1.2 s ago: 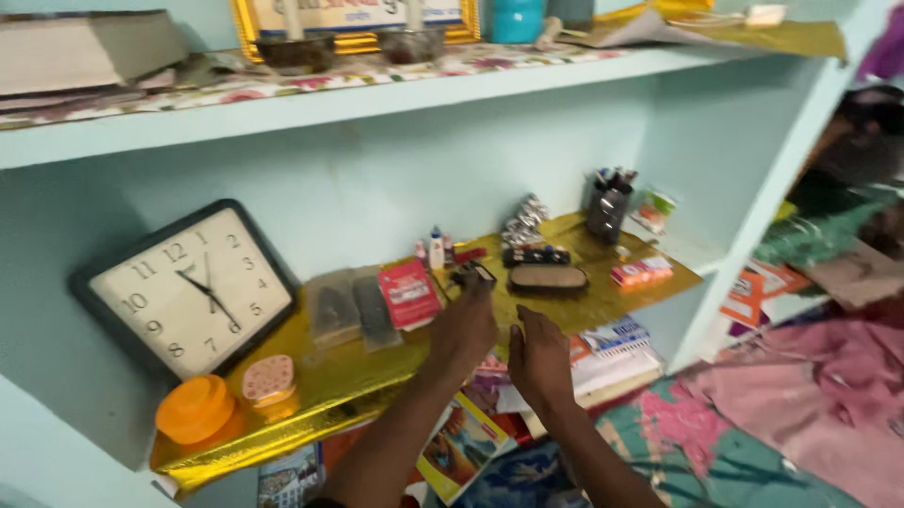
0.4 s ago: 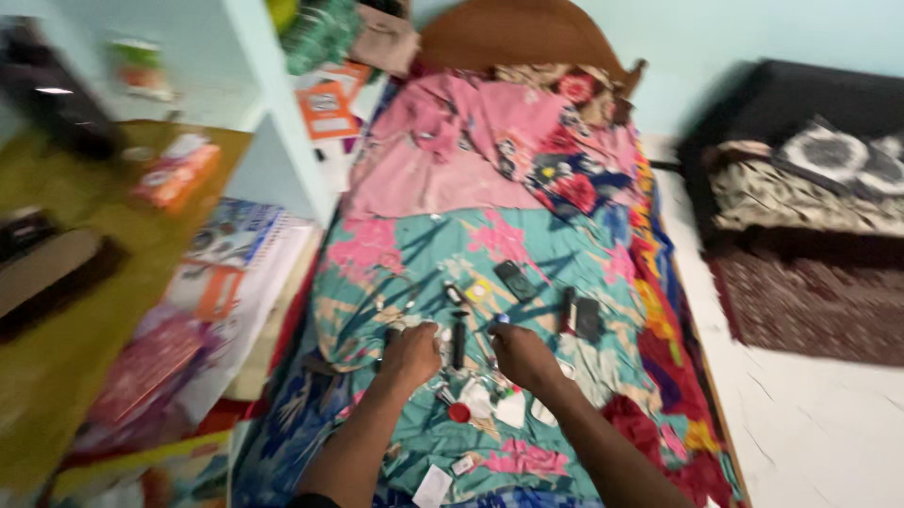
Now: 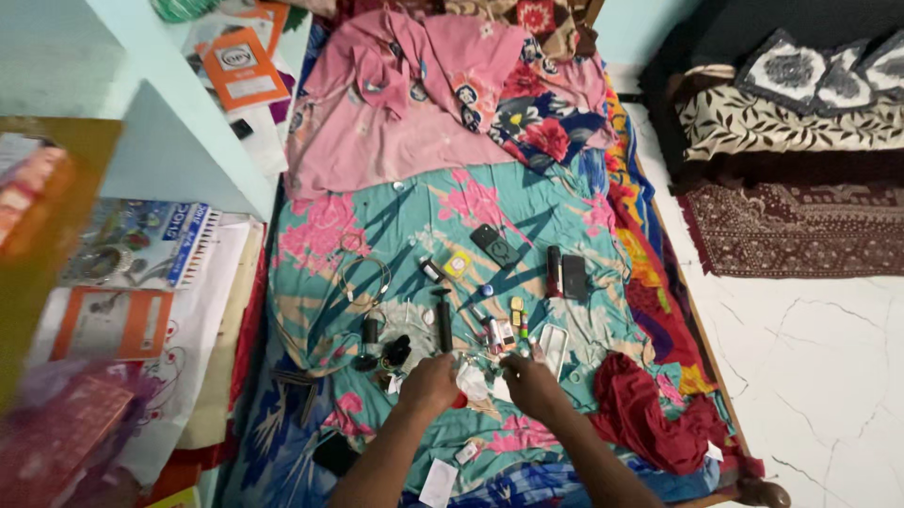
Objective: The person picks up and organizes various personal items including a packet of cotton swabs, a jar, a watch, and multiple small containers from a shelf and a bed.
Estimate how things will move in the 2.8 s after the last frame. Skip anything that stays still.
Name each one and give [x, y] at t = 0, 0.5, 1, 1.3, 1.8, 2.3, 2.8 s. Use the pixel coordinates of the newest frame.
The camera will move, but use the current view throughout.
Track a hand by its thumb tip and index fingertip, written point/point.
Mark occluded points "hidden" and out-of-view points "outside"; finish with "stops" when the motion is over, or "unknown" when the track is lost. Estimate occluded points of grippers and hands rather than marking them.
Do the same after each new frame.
small flat white packet: [501, 388] [501, 388] [501, 388] [496, 372] [467, 354] [460, 367] [419, 333]
left hand: [453, 372]/[450, 367] [438, 385]/[436, 379] [450, 380]/[438, 362] [444, 373]/[434, 352] [467, 351]/[456, 339] [453, 353]/[457, 345] [407, 327]/[399, 319]
right hand: [506, 371]/[502, 363] [487, 406]/[487, 402] [489, 378]/[503, 378] [496, 370]/[501, 368] [475, 360]/[475, 353] [465, 364]/[468, 357] [420, 328]/[419, 320]

